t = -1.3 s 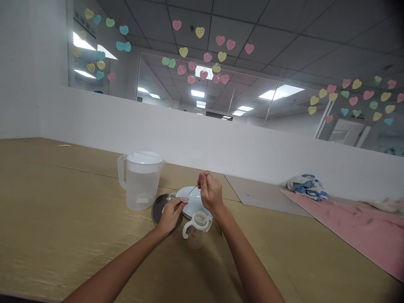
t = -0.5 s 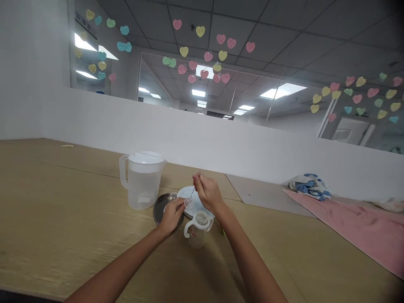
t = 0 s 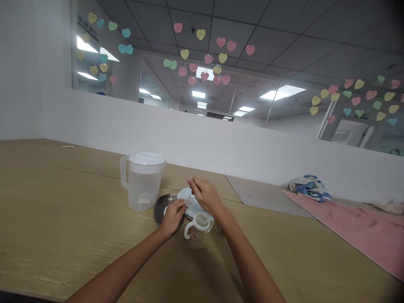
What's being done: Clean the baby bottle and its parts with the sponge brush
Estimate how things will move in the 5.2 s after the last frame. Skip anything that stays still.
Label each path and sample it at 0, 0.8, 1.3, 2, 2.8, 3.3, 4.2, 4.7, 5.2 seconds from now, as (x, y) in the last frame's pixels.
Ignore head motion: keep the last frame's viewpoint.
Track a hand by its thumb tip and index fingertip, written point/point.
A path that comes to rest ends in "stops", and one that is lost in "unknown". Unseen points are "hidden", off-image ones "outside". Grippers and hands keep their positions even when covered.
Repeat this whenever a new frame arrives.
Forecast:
thin wire straw brush: (191, 195) hidden hidden (197, 190) (210, 178) (211, 197) (211, 199) (203, 201) (192, 204)
clear weighted bottle straw: (187, 203) (185, 203) (184, 204) (189, 202) (190, 206) (193, 206) (193, 207) (193, 203) (197, 208)
left hand: (189, 204)/(192, 207) (189, 203)/(192, 206) (188, 204)/(191, 206) (191, 204)/(193, 208) (192, 206)/(195, 209) (192, 207)/(195, 210) (193, 207)/(195, 209) (192, 207)/(195, 207) (169, 200)/(173, 198)
right hand: (190, 182)/(191, 193) (187, 200)/(193, 208) (183, 198)/(190, 207) (200, 175)/(199, 183) (223, 161)/(220, 168) (217, 190)/(217, 193) (223, 197)/(222, 197) (193, 208)/(191, 207) (199, 212)/(199, 213)

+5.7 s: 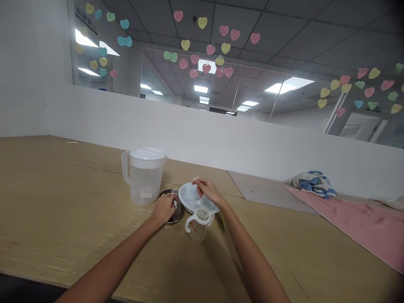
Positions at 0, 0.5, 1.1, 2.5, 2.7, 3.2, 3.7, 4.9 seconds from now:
clear weighted bottle straw: (196, 189) (199, 194) (200, 213) (197, 220) stops
white collar with nipple: (174, 204) (174, 204) (177, 191) (190, 193) (189, 193) (190, 192) (195, 191) (185, 199)
left hand: (172, 203)/(177, 202) (171, 202)/(176, 200) (173, 192)/(176, 187) (185, 199)/(186, 192) (185, 197)/(184, 195) (184, 197)/(184, 196) (189, 198)/(188, 199) (185, 199)/(184, 204)
right hand: (195, 182)/(194, 188) (197, 183)/(192, 189) (208, 210)/(199, 202) (188, 203)/(186, 188) (186, 203)/(186, 189) (185, 202)/(186, 188) (192, 203)/(191, 191) (192, 202)/(182, 198)

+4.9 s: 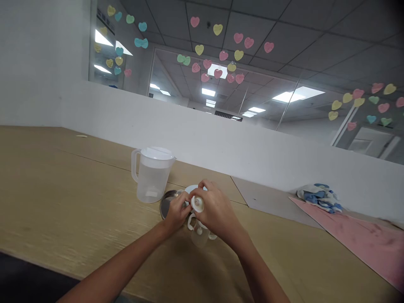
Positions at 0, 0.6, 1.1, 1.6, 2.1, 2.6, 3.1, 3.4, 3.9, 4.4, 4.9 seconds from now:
white collar with nipple: (198, 203) (211, 199) (213, 212) (208, 214) stops
left hand: (192, 201)/(190, 206) (192, 203)/(192, 192) (211, 232)/(208, 215) (206, 229)/(202, 206) (207, 230)/(200, 212) (207, 229)/(199, 212) (208, 228)/(203, 207) (208, 228)/(206, 212) (206, 228)/(204, 209) (204, 233)/(204, 206) (180, 202)/(181, 197)
right hand: (200, 206)/(191, 201) (206, 199)/(207, 191) (214, 217)/(213, 205) (208, 216)/(207, 208) (210, 215)/(206, 208) (212, 218)/(210, 212) (214, 227)/(212, 221) (211, 224)/(214, 205) (206, 218)/(215, 204) stops

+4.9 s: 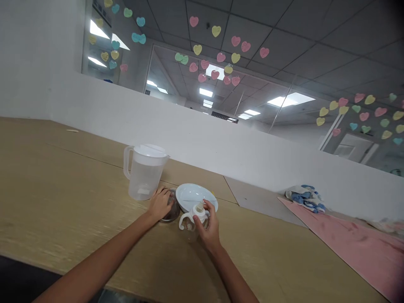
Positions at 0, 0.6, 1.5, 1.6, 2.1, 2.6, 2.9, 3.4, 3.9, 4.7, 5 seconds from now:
clear dome bottle cap: (172, 199) (171, 197) (187, 197) (190, 198) (199, 205) stops
left hand: (172, 199)/(174, 195) (171, 199)/(171, 193) (180, 203)/(177, 195) (182, 205)/(178, 196) (191, 218)/(196, 203) (193, 219)/(199, 202) (193, 219)/(199, 203) stops

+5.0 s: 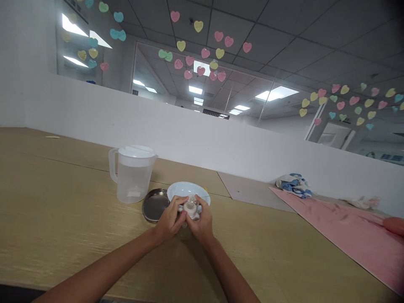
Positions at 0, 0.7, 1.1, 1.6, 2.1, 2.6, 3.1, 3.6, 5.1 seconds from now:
white collar with nipple: (191, 209) (191, 209) (190, 209) (190, 206) (189, 205) (182, 210) (185, 208) stops
clear dome bottle cap: (192, 202) (192, 202) (191, 202) (192, 200) (190, 198) (183, 202) (187, 199) (188, 200) (189, 204)
left hand: (185, 212)/(189, 200) (183, 212)/(188, 200) (183, 211)/(187, 199) (185, 215)/(186, 199) (184, 217)/(183, 200) (178, 213)/(178, 209) (176, 201)/(177, 213) (177, 201)/(179, 215) (181, 209)/(185, 203)
right hand: (187, 211)/(195, 196) (187, 211)/(196, 196) (186, 211)/(196, 195) (185, 211)/(196, 195) (184, 209)/(195, 194) (179, 213)/(190, 198) (180, 210)/(189, 209) (183, 210)/(190, 209) (186, 212)/(189, 213)

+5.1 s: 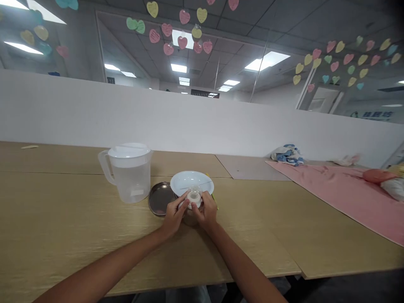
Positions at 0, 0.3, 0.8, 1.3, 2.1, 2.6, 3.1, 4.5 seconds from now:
clear dome bottle cap: (194, 194) (194, 194) (194, 192) (191, 195) (193, 196) (197, 195) (211, 191) (207, 191)
left hand: (188, 200)/(190, 193) (188, 200)/(191, 194) (187, 202)/(190, 193) (189, 214)/(189, 195) (190, 215)/(190, 195) (192, 214)/(190, 193) stops
right hand: (193, 202)/(196, 202) (193, 202)/(196, 203) (191, 203)/(196, 201) (190, 205)/(193, 202) (193, 202)/(194, 202) (196, 203)/(198, 191) (207, 197)/(220, 184) (208, 190)/(206, 183)

